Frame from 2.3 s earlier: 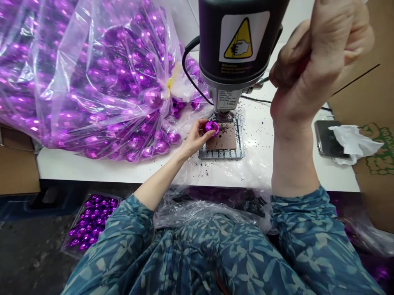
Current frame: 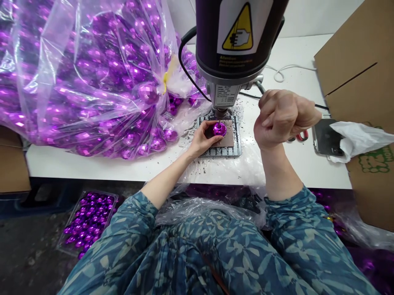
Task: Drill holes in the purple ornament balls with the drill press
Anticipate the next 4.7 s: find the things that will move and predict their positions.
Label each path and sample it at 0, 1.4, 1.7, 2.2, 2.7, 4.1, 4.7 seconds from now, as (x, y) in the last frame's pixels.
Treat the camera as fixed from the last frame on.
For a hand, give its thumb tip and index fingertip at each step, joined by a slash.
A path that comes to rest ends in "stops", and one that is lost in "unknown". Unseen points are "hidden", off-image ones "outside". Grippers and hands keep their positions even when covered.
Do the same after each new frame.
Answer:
drill press feed lever: (261, 88) (263, 71) (264, 73) (264, 77) (266, 77) (263, 81) (261, 88)
purple ornament ball: (220, 129) (194, 201) (194, 201) hidden hidden hidden hidden
purple ornament ball: hidden (196, 98) (189, 105) (204, 125) (208, 128) (219, 129) (219, 130)
left hand: (225, 137)/(217, 124) (198, 107)/(202, 97) (193, 107)/(186, 99) (198, 117)/(205, 121) (211, 135)/(205, 123) (223, 138)/(218, 122) (224, 138)/(216, 124)

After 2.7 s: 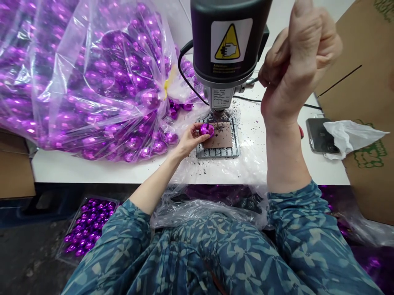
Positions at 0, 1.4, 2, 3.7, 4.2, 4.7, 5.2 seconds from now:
drill press feed lever: (254, 80) (252, 84) (252, 90) (255, 73) (254, 75) stops
purple ornament ball: (207, 130) (218, 131) (217, 131) hidden hidden hidden hidden
purple ornament ball: hidden hidden hidden (189, 104) (197, 120) (212, 127) (217, 131)
left hand: (210, 136)/(204, 125) (222, 139)/(216, 125) (222, 139)/(215, 126) (193, 103)/(191, 102) (198, 120)/(194, 111) (214, 130)/(209, 121) (220, 138)/(215, 126)
right hand: (320, 6)/(285, 57) (302, 52)/(291, 29) (275, 92)/(266, 121) outside/(298, 46) outside/(297, 44) outside/(296, 46) outside/(290, 57)

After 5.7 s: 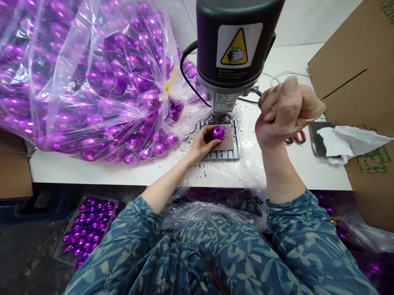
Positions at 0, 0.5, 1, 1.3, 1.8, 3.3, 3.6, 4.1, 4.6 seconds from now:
drill press feed lever: (257, 92) (258, 96) (262, 78) (263, 76) (263, 75) (262, 79) (262, 79) (262, 79) (257, 90)
purple ornament ball: (219, 134) (219, 133) (217, 158) (208, 193) hidden hidden hidden hidden hidden
purple ornament ball: hidden hidden hidden hidden (175, 106) (212, 131) (216, 131) (219, 134) (219, 133)
left hand: (223, 139)/(217, 127) (222, 139)/(216, 127) (225, 170)/(223, 158) (217, 196)/(221, 186) (177, 115)/(181, 111) (215, 136)/(211, 123) (220, 138)/(214, 124) (222, 142)/(218, 126) (222, 141)/(217, 126)
right hand: (295, 77)/(279, 118) (274, 105)/(268, 130) outside/(303, 32) outside/(300, 33) outside/(298, 31) outside/(306, 30) outside/(310, 30) outside/(309, 32) (307, 47)/(271, 91)

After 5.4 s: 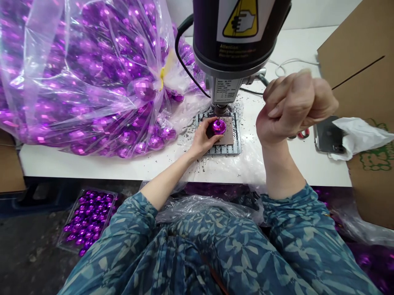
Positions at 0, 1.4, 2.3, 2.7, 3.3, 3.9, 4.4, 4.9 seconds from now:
drill press feed lever: (263, 80) (272, 59) (272, 63) (273, 63) (272, 65) (266, 73) (264, 80) (262, 85)
purple ornament ball: hidden hidden (197, 122) (210, 125) (217, 126) stops
left hand: (222, 136)/(217, 119) (193, 140)/(200, 138) (191, 117)/(197, 110) (212, 132)/(209, 115) (219, 135)/(215, 119) (223, 137)/(217, 119) stops
right hand: (298, 83)/(277, 109) outside/(334, 1) outside/(339, 16) unknown

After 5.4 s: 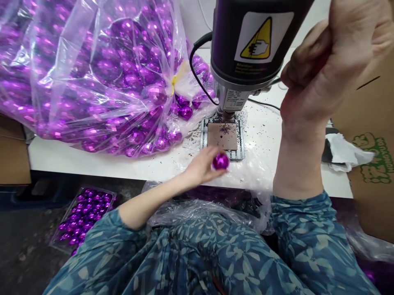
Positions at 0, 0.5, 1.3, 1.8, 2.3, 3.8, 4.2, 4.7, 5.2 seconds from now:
drill press feed lever: (276, 81) (278, 79) (277, 82) (277, 84) (275, 89) (276, 83) (281, 74) stops
purple ornament ball: (185, 112) (186, 111) (216, 131) (222, 133) (224, 133) (224, 133) (213, 195) hidden hidden
purple ornament ball: hidden hidden hidden hidden hidden hidden hidden (178, 107) (212, 136)
left hand: (227, 173)/(224, 159) (193, 116)/(193, 109) (218, 135)/(214, 126) (225, 142)/(222, 127) (226, 141)/(223, 125) (227, 140)/(220, 128) (220, 203)/(227, 189) (184, 110)/(187, 107) (208, 128)/(213, 128)
right hand: outside/(332, 42) outside/(324, 49) outside/(319, 46) outside/(317, 43) (335, 46)/(291, 82) outside/(320, 60) outside/(331, 24) outside/(326, 31) outside/(330, 27)

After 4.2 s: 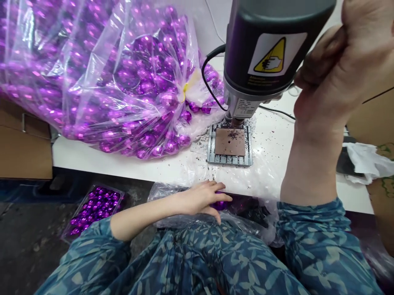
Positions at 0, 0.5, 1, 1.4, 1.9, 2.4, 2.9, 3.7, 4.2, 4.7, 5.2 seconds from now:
drill press feed lever: (292, 84) (290, 86) (290, 86) (289, 88) (288, 89) (288, 90) (284, 100) (280, 105) (287, 95) (287, 92) (290, 91)
purple ornament ball: hidden (187, 113) (220, 141) (217, 139) (226, 136) (231, 139) (231, 139) (231, 138) (227, 144) hidden hidden
left hand: (226, 209)/(233, 196) (193, 115)/(195, 113) (216, 134)/(220, 134) (220, 136)/(218, 133) (229, 141)/(223, 131) (233, 146)/(229, 132) (234, 146)/(229, 133) (234, 146)/(229, 134) (234, 151)/(228, 139) (205, 141)/(208, 141) (200, 113)/(200, 108)
right hand: outside/(343, 40) outside/(339, 46) outside/(343, 43) outside/(345, 38) outside/(344, 36) outside/(343, 51) (358, 67)/(305, 119) (293, 123)/(283, 140) outside/(335, 81) outside/(331, 75) (378, 3)/(323, 75)

